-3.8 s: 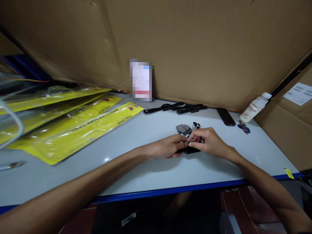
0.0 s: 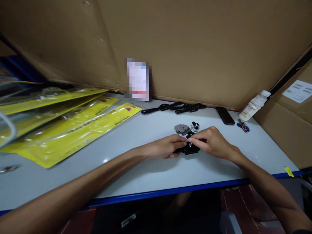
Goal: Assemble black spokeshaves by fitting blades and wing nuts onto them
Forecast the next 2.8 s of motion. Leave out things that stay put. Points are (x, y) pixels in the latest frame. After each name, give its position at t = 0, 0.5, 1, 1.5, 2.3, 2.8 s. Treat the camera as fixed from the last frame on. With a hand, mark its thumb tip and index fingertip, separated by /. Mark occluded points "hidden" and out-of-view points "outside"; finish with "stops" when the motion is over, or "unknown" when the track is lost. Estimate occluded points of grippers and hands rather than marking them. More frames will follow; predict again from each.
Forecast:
black spokeshave: (190, 148) (190, 149) (190, 150) (189, 150) (190, 150) (190, 158)
left hand: (187, 144)/(187, 149) (190, 145)/(188, 149) (188, 147)/(189, 150) (187, 148)/(188, 150) (189, 149)/(188, 150) (187, 155)/(188, 160)
right hand: (190, 139)/(199, 150) (189, 141)/(199, 150) (190, 143)/(201, 152) (189, 144)/(199, 153) (189, 141)/(199, 151) (192, 155)/(185, 151)

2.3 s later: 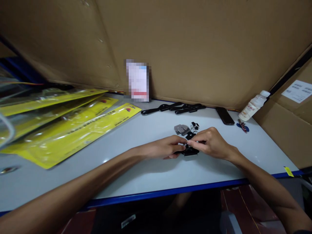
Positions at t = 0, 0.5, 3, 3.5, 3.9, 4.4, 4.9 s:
black spokeshave: (190, 150) (190, 158) (191, 144) (194, 147) (189, 142) (183, 136) (221, 117)
left hand: (188, 149)/(188, 150) (187, 155)/(188, 160) (186, 143)/(189, 145) (187, 146)/(185, 148) unknown
right hand: (188, 141)/(199, 151) (191, 156)/(185, 151) unknown

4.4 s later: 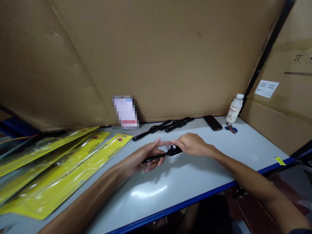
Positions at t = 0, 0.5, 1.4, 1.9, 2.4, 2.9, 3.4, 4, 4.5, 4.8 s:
black spokeshave: (174, 151) (209, 124) (206, 128) stops
black spokeshave: (154, 129) (154, 129) (154, 129) (154, 129) (154, 129) (154, 129) (154, 128) (160, 132) (165, 135) (165, 134)
grey steel blade: hidden hidden hidden hidden hidden hidden hidden (177, 142) (181, 139) (181, 136)
left hand: (163, 139)/(171, 145) (149, 140)/(148, 137) (173, 148)/(170, 171) (176, 157)/(171, 171) (173, 152)/(172, 166) (151, 135)/(154, 131) (154, 131)/(148, 130) (162, 132)/(159, 139) (165, 133)/(166, 143) (164, 133)/(163, 143)
right hand: (172, 139)/(183, 147) (206, 124)/(210, 126) (169, 151)/(175, 168) (170, 152)/(180, 166) (172, 148)/(177, 165) (200, 129)/(200, 133) (192, 129)/(192, 133) (175, 148)/(179, 142) (180, 140)/(184, 137) (180, 133)/(184, 133)

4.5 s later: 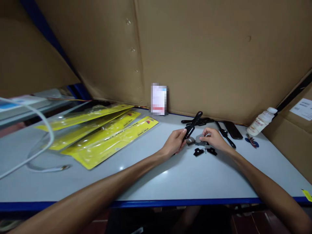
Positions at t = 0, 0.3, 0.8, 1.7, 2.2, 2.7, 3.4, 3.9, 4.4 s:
black spokeshave: (189, 130) (189, 129) (190, 133) (194, 135) (193, 135) stops
grey steel blade: (199, 138) (201, 135) (196, 137) (193, 134) (192, 134) stops
left hand: (189, 128)/(188, 138) (189, 128)/(186, 138) (191, 129)/(187, 140) (195, 134)/(192, 142) (193, 135)/(186, 141) (192, 135)/(186, 140) stops
right hand: (199, 139)/(203, 137) (201, 132)/(204, 134) (195, 138)/(200, 141) (196, 137)/(198, 140) (211, 124)/(217, 132) (209, 138)/(215, 141) (248, 129)/(229, 141) (230, 138)/(224, 143) (213, 146)/(217, 145)

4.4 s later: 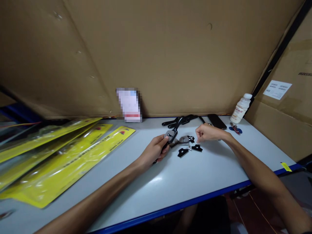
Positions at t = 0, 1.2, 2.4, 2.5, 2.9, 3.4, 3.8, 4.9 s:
black spokeshave: (171, 136) (170, 134) (170, 134) (170, 135) (171, 135) (174, 138) (178, 142) (175, 139)
black cap plate: (191, 138) (188, 141) (188, 142) (188, 142) (189, 140) (189, 132) (178, 140) (174, 137)
left hand: (170, 137)/(166, 144) (170, 136)/(167, 142) (171, 136)/(166, 142) (171, 136)/(167, 142) (172, 136)/(167, 142) (175, 137)/(170, 144) (178, 139)/(174, 147) (174, 139)/(170, 146)
right hand: (198, 142)/(202, 140) (185, 140)/(186, 141) (194, 134)/(193, 135) (193, 134)/(193, 135) (188, 144)/(192, 141) (188, 130)/(192, 132) (181, 140)/(182, 138) (196, 127)/(197, 129)

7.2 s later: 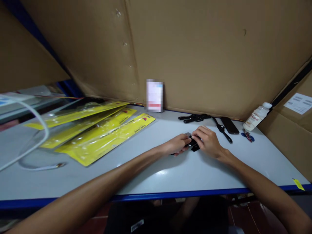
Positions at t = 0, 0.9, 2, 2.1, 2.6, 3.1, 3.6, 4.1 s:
left hand: (195, 140)/(188, 145) (190, 141)/(189, 145) (192, 143)/(195, 144) (192, 142)/(196, 144) (190, 143)/(193, 145) stops
right hand: (194, 136)/(192, 139) (192, 137)/(193, 139) (192, 139)/(191, 139) (191, 140)/(190, 137) (191, 137)/(194, 141) (193, 135)/(197, 143) stops

